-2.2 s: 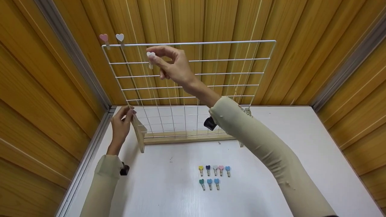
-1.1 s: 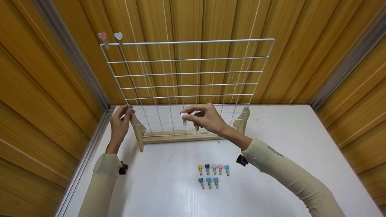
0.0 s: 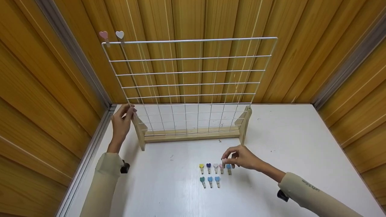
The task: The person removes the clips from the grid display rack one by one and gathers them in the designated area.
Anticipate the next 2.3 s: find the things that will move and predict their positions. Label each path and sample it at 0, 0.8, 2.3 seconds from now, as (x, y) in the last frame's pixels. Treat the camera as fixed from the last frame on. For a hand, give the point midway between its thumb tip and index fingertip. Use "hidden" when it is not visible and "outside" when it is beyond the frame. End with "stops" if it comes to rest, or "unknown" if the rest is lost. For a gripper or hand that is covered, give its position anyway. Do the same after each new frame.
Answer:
white heart clip: (224, 163) (224, 181) (224, 182)
right hand: (226, 164) (226, 179) (215, 156)

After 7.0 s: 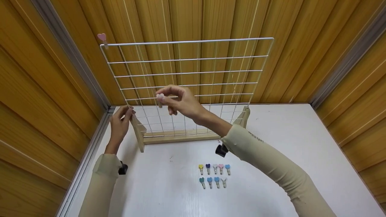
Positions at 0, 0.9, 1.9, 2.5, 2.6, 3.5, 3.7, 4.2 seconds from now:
white heart clip: (160, 99) (205, 147) (244, 174) (236, 182) (233, 182) stops
right hand: (161, 99) (206, 148) (245, 174) (238, 183) (235, 183) (233, 168) (227, 162) (205, 135)

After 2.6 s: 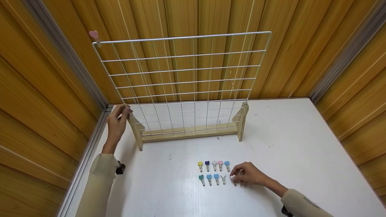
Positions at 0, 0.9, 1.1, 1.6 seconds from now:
right hand: (235, 179) (233, 164) (227, 159) (204, 132)

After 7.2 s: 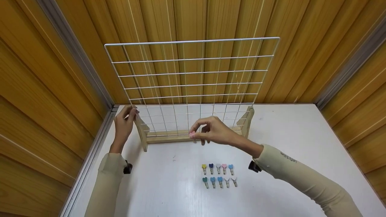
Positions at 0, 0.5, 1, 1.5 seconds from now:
pink heart clip: (193, 136) (206, 177) (210, 195) (212, 196)
right hand: (194, 139) (207, 178) (211, 194) (213, 195)

